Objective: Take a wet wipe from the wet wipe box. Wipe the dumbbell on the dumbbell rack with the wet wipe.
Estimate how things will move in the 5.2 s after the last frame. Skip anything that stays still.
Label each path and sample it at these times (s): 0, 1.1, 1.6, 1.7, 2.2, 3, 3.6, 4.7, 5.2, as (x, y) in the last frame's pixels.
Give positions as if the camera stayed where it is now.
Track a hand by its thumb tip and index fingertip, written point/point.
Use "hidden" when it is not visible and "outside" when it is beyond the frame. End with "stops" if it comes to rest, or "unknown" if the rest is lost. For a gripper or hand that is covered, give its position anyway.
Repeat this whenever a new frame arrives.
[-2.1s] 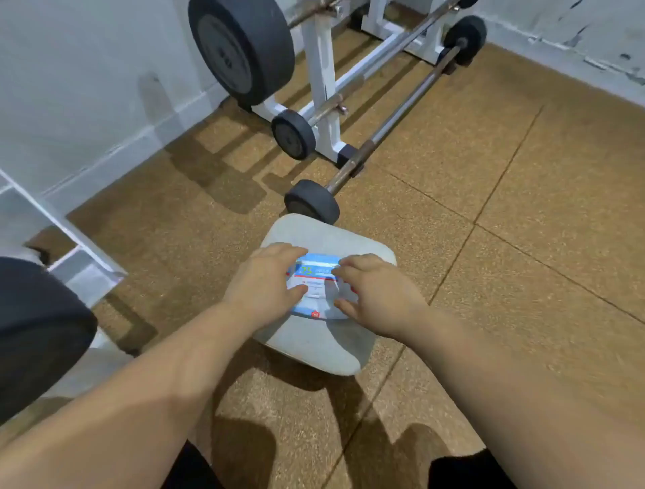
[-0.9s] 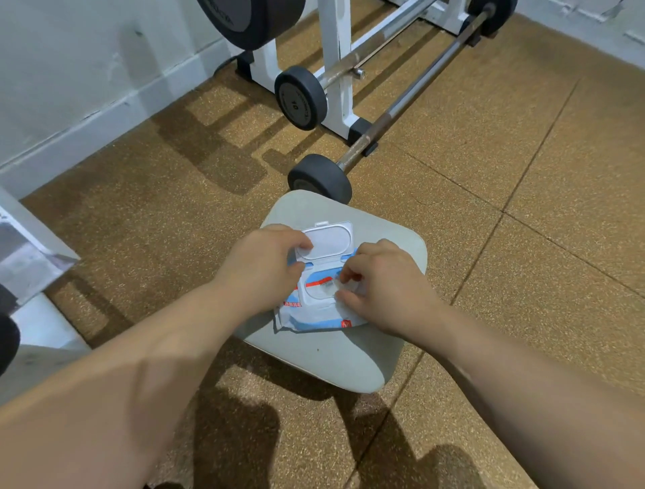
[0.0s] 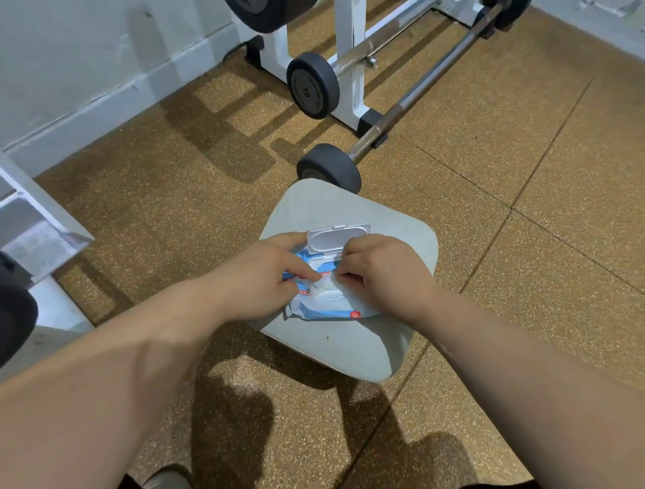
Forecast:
blue and white wet wipe pack: (329, 286) (331, 282) (337, 280) (338, 278) (345, 272) (338, 275) stops
white wet wipe: hidden (334, 270) (349, 260) (361, 243) (420, 220) (396, 229) (376, 191) hidden hidden
left hand: (290, 281)/(321, 276) (296, 277)/(324, 269) (296, 276)/(326, 265) (297, 278)/(328, 265) (324, 263)/(328, 224) (336, 297)/(320, 294) (341, 182)/(348, 176) unknown
right hand: (341, 274)/(348, 283) (348, 267)/(346, 266) (356, 256)/(364, 256) (368, 235)/(377, 250) (433, 198)/(436, 204) (391, 217)/(392, 218) (376, 175)/(381, 157) unknown

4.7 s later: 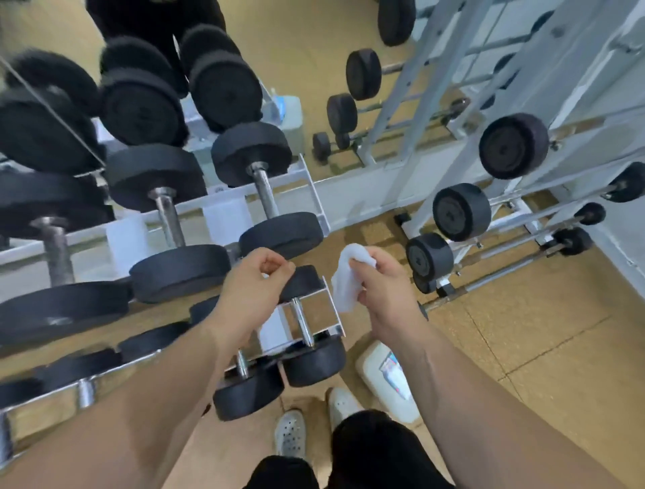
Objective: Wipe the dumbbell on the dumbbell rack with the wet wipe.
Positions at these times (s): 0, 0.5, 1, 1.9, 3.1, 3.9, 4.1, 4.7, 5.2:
white wet wipe: (350, 274) (305, 180) (273, 199) (265, 188) (270, 199) (261, 185) (269, 198) (263, 195) (261, 186)
left hand: (291, 259)/(289, 265) (253, 209)/(254, 214) (252, 202)/(255, 208) (254, 204)/(257, 210) (255, 203)/(260, 210) (256, 203)/(261, 211) (256, 203)/(262, 211) (252, 203)/(256, 207) (250, 224)/(250, 209)
right hand: (353, 265)/(346, 264) (306, 169)/(294, 166) (266, 191)/(260, 186) (261, 179)/(253, 175) (273, 208)/(265, 203) (260, 180)/(254, 176) (271, 204)/(262, 201) (258, 191)/(253, 188) (259, 181)/(256, 182)

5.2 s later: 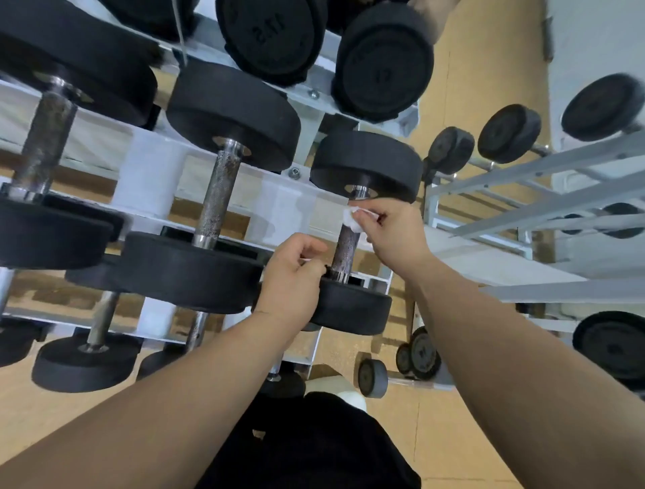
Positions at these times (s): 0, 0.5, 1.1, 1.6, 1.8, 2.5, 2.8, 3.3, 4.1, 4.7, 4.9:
white wet wipe: (353, 218) (351, 214) (355, 225) (361, 224) (356, 244) (364, 220) (364, 211) (362, 215) (356, 237) (365, 213) (352, 250)
left hand: (315, 265)/(329, 252) (315, 261)/(329, 250) (361, 235)/(329, 240) (348, 235)/(341, 250) (352, 235)/(341, 253) (348, 237)/(336, 253) (349, 237)/(337, 257) (365, 235)/(334, 253) (347, 227)/(325, 254) (367, 231)/(325, 252) (361, 230)/(328, 253)
right hand: (355, 212)/(350, 207) (351, 205)/(348, 201) (359, 225)/(356, 221) (362, 228)/(367, 224) (358, 243)/(361, 241) (364, 225)/(369, 217) (362, 208)/(366, 206) (362, 214)/(367, 214) (358, 235)/(364, 235) (365, 204)/(367, 207) (349, 261)/(354, 260)

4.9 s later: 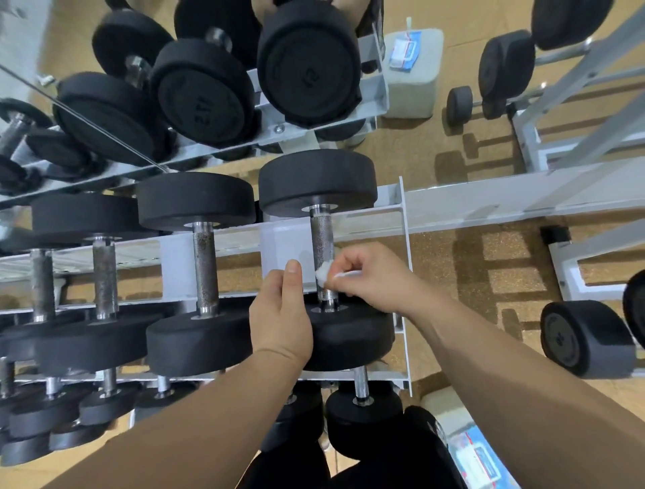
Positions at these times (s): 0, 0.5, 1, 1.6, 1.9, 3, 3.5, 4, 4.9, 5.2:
white wet wipe: (326, 273) (322, 274) (315, 256) (309, 237) (311, 278) (308, 271) (309, 249) (308, 236) (314, 262) (312, 281)
left hand: (289, 263)/(300, 287) (285, 262)/(302, 286) (297, 312)/(289, 296) (289, 332)/(272, 325) (286, 334)/(264, 330) (284, 331)/(274, 324) (286, 334)/(273, 328) (289, 335)/(270, 330) (270, 331)/(265, 328) (172, 319)/(171, 322)
right hand: (327, 286)/(330, 284) (320, 272)/(324, 270) (315, 252)/(317, 249) (304, 231)/(310, 222) (311, 273)/(314, 270) (303, 269)/(308, 264) (304, 251)/(319, 254) (307, 236)/(309, 230) (320, 259)/(316, 262) (309, 274)/(313, 276)

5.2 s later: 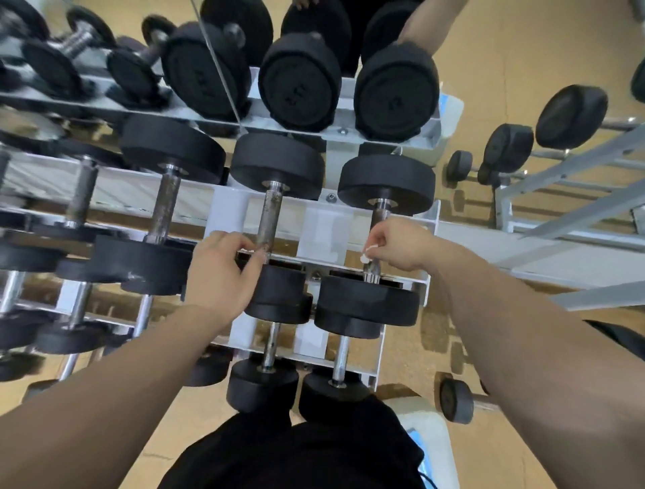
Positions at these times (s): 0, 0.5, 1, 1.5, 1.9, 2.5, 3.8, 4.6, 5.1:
white wet wipe: (367, 256) (263, 233) (266, 210) (261, 221) (263, 211) (258, 244) (251, 239) (253, 231) (253, 242)
left hand: (257, 251)/(253, 253) (219, 225)/(220, 244) (238, 239)/(244, 238) (237, 240)/(242, 239) (235, 242)/(235, 245) (230, 237)/(238, 232) (234, 246)/(235, 242) stops
right hand: (366, 250)/(368, 252) (260, 235)/(264, 226) (265, 210)/(267, 207) (262, 220)/(264, 219) (264, 210)/(265, 207) (262, 244)/(261, 242) (256, 241)/(255, 242) (257, 227)/(256, 226) (262, 240)/(258, 240)

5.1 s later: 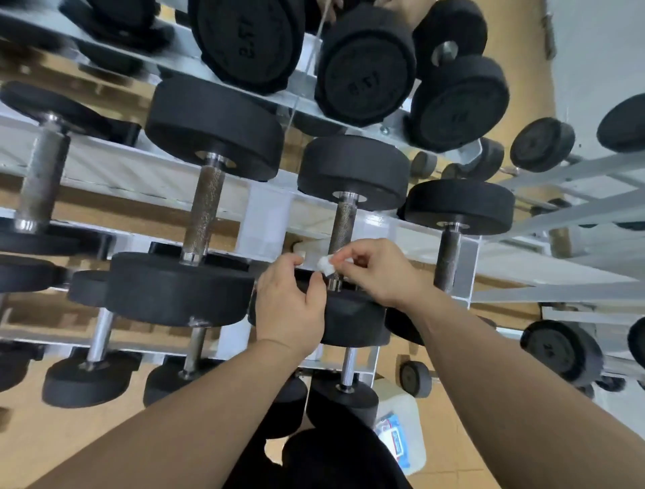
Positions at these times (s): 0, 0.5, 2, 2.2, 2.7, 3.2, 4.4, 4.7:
white wet wipe: (326, 265) (344, 245) (339, 273) (352, 218) (348, 220) (336, 227) (333, 233) (324, 269)
left hand: (315, 271)/(303, 261) (350, 259)/(315, 255) (341, 267)/(317, 261) (336, 266)/(315, 262) (335, 265)/(315, 261) (342, 264)/(315, 261) (336, 313)/(300, 277) (339, 315)/(304, 271)
right hand: (338, 263)/(333, 263) (347, 244)/(352, 240) (337, 272)/(346, 267) (352, 218)/(362, 219) (348, 214)/(352, 209) (339, 220)/(335, 208) (331, 228)/(328, 220) (326, 266)/(320, 260)

